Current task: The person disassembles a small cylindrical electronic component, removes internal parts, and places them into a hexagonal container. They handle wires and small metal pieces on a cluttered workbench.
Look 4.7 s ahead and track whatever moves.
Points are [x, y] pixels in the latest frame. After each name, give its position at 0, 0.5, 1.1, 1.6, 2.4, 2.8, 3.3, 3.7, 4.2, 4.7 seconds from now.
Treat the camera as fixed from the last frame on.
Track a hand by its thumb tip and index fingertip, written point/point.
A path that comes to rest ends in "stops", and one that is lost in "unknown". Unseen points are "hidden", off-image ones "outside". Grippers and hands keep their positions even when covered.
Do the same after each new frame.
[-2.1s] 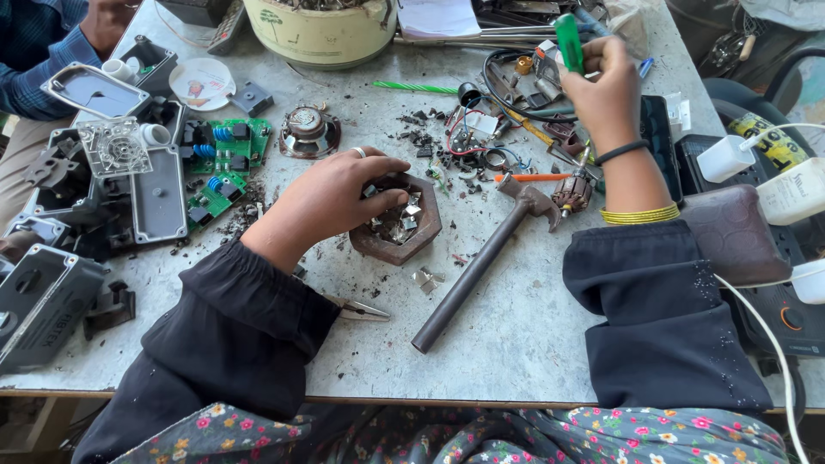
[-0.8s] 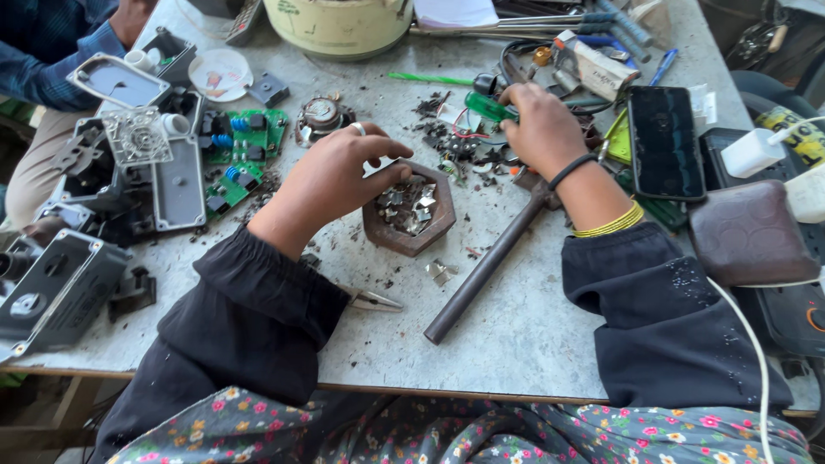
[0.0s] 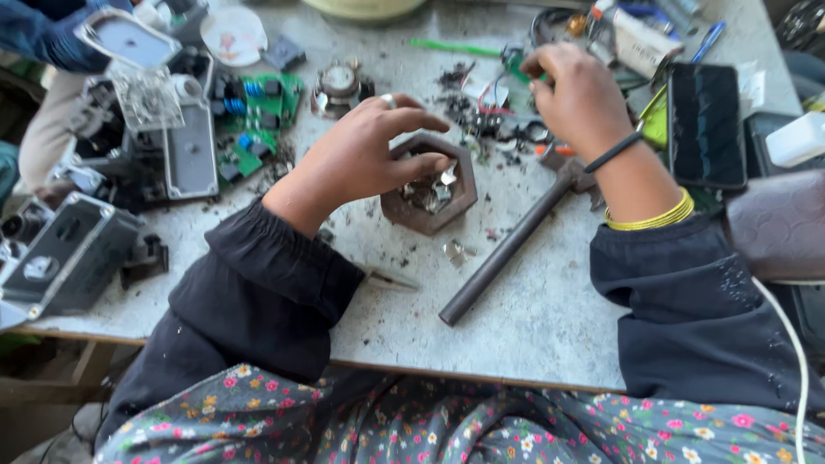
brown hexagonal container: [429, 183] [441, 191] [411, 169] [419, 167] [351, 102] [363, 91] [398, 126] [405, 122] [406, 129] [397, 134]
left hand: [446, 172]/[445, 127] [442, 234]/[476, 158] [411, 210]/[433, 84] [437, 222]/[448, 105] [406, 141]/outside [402, 135]/outside [411, 168]/[384, 25] [420, 170]/[391, 40] [437, 140]/[392, 30] [421, 123]/[386, 54]
right hand: [531, 84]/[529, 72] [482, 251]/[502, 226] [453, 175]/[452, 155] [463, 217]/[460, 217] [447, 151]/[435, 130] [379, 273]/[349, 210] [514, 100]/[504, 86] [530, 103]/[534, 89] [534, 115]/[527, 112] [519, 131]/[511, 121]

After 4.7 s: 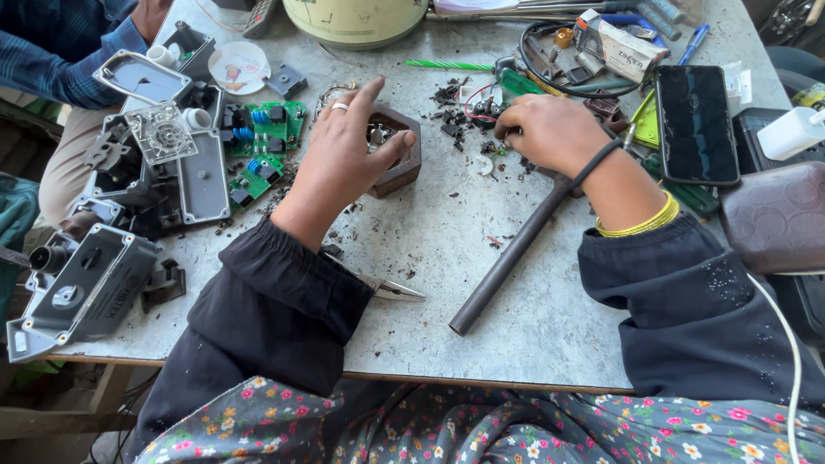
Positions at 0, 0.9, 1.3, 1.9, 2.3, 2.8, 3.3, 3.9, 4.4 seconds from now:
brown hexagonal container: [388, 152] [428, 189] stops
small round speaker: [335, 101] [335, 101] [339, 117] [361, 120] [382, 136] [377, 128] [378, 132] [372, 132] [360, 134]
left hand: [413, 139]/[377, 77] [315, 56]/[327, 52] [349, 127]/[316, 77] [366, 145]/[348, 72] [375, 168]/[376, 84] [375, 154]/[369, 97] [378, 156]/[375, 91] [371, 150]/[364, 101] [365, 150]/[359, 103]
right hand: [511, 140]/[503, 132] [504, 144]/[509, 134] [489, 129]/[495, 119] [394, 117]/[388, 107] [392, 116]/[386, 102] [401, 117]/[392, 109] [399, 118]/[394, 109] [409, 9]/[414, 0] outside

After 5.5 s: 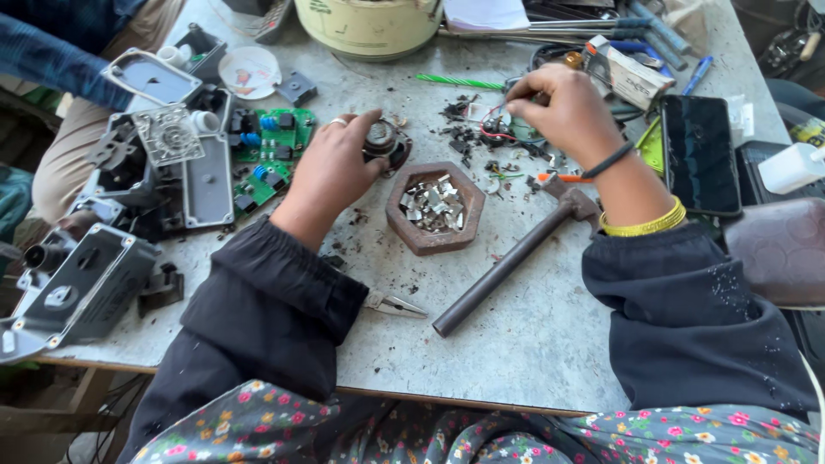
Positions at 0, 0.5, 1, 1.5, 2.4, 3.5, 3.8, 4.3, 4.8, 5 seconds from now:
small round speaker: [384, 142] [396, 129] [403, 124] [382, 142] [411, 163] [430, 174] [429, 180] stops
red and blue wires: [496, 126] [496, 126] [496, 126] [496, 126] [496, 126] [496, 126] [496, 126] [496, 126] [536, 111] [554, 104]
green and yellow wire scrap: [505, 174] [505, 174] [505, 174] [505, 174] [505, 174] [535, 158] [539, 189] [526, 399] stops
left hand: [385, 165]/[374, 110] [397, 151]/[380, 102] [406, 147]/[389, 95] [383, 151]/[367, 114] [406, 179]/[402, 134] [449, 176]/[452, 129] [442, 170]/[441, 132] [439, 173]/[439, 134] [430, 173]/[435, 134] [429, 173]/[432, 136]
right hand: [509, 107]/[512, 102] [433, 126]/[436, 121] [431, 124]/[436, 119] [462, 155]/[454, 149] [540, 167]/[503, 161] [545, 162]/[550, 157] [559, 193]/[554, 187] [523, 156]/[511, 136] [522, 126]/[498, 110] [532, 104]/[523, 98]

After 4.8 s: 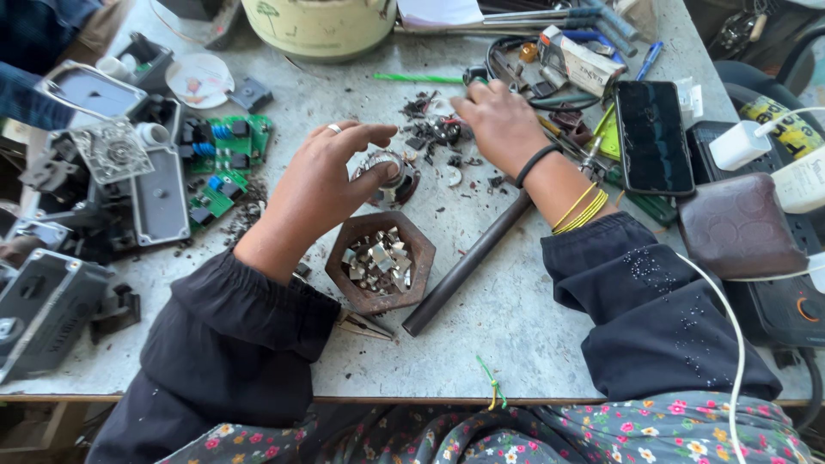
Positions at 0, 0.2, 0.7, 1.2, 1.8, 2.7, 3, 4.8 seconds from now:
red and blue wires: [490, 101] [506, 93] [553, 69] [492, 122] [382, 205] [462, 250] [485, 302] outside
left hand: [390, 169]/[393, 129] [389, 168]/[390, 131] [389, 170]/[391, 132] [425, 184]/[436, 151] [406, 159]/[418, 145] unknown
right hand: [484, 117]/[459, 103] [491, 95]/[482, 90] [548, 30]/[552, 22] [471, 113]/[474, 98] [479, 279]/[480, 249] [459, 258]/[465, 218] [507, 332]/[510, 283] outside

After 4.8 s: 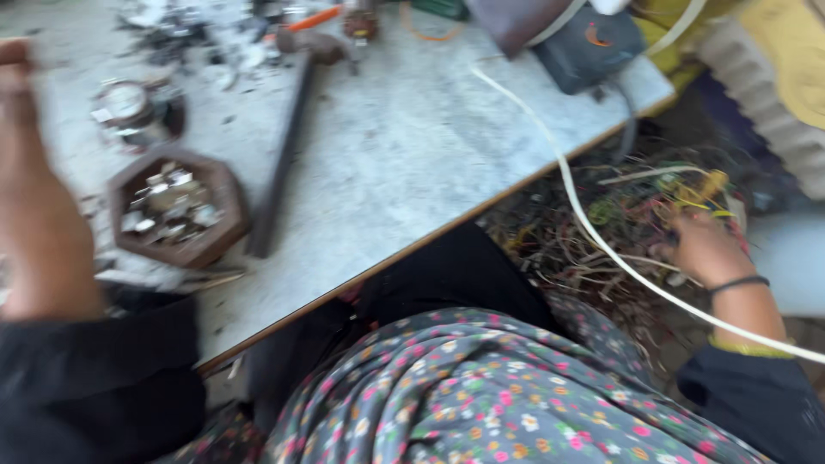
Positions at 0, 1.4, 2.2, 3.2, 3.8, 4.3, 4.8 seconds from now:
small round speaker: [137, 112] [137, 112] [118, 116] stops
left hand: [27, 81]/[31, 65] [55, 96]/[40, 70] [77, 97]/[52, 67] [82, 104]/[59, 70] [82, 102]/[60, 72] [76, 104]/[61, 74] [82, 110]/[66, 80]
right hand: [654, 248]/[664, 216] outside [131, 99]/[119, 83] [131, 102]/[117, 82] [141, 116]/[122, 94] [192, 13]/outside [244, 36]/[248, 12]

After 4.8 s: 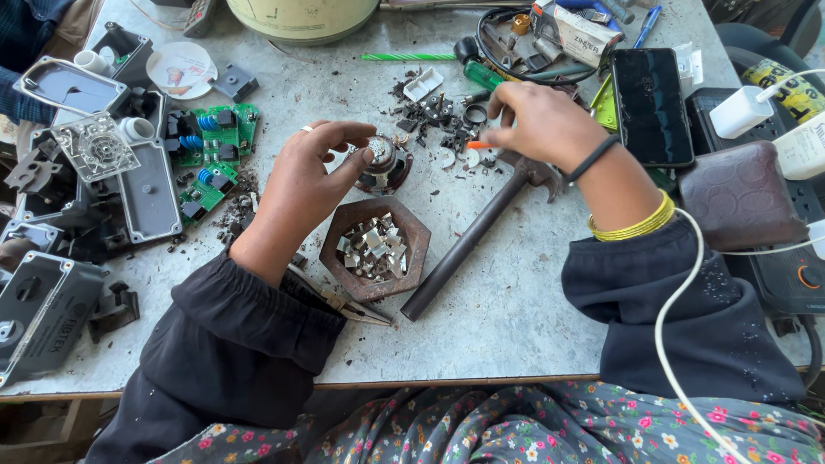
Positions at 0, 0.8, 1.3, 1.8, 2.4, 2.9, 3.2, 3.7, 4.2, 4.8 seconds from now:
left hand: [371, 155]/[373, 130] [371, 154]/[373, 130] [373, 152]/[377, 128] [375, 161]/[379, 147] [374, 154]/[376, 141] stops
right hand: [488, 137]/[499, 120] [480, 125]/[478, 118] [395, 154]/[393, 144] [401, 155]/[393, 147] [406, 194]/[399, 184] [480, 128]/[484, 120] [480, 124]/[486, 120] [447, 144]/[443, 134] [432, 169]/[430, 160] [400, 168]/[395, 160]

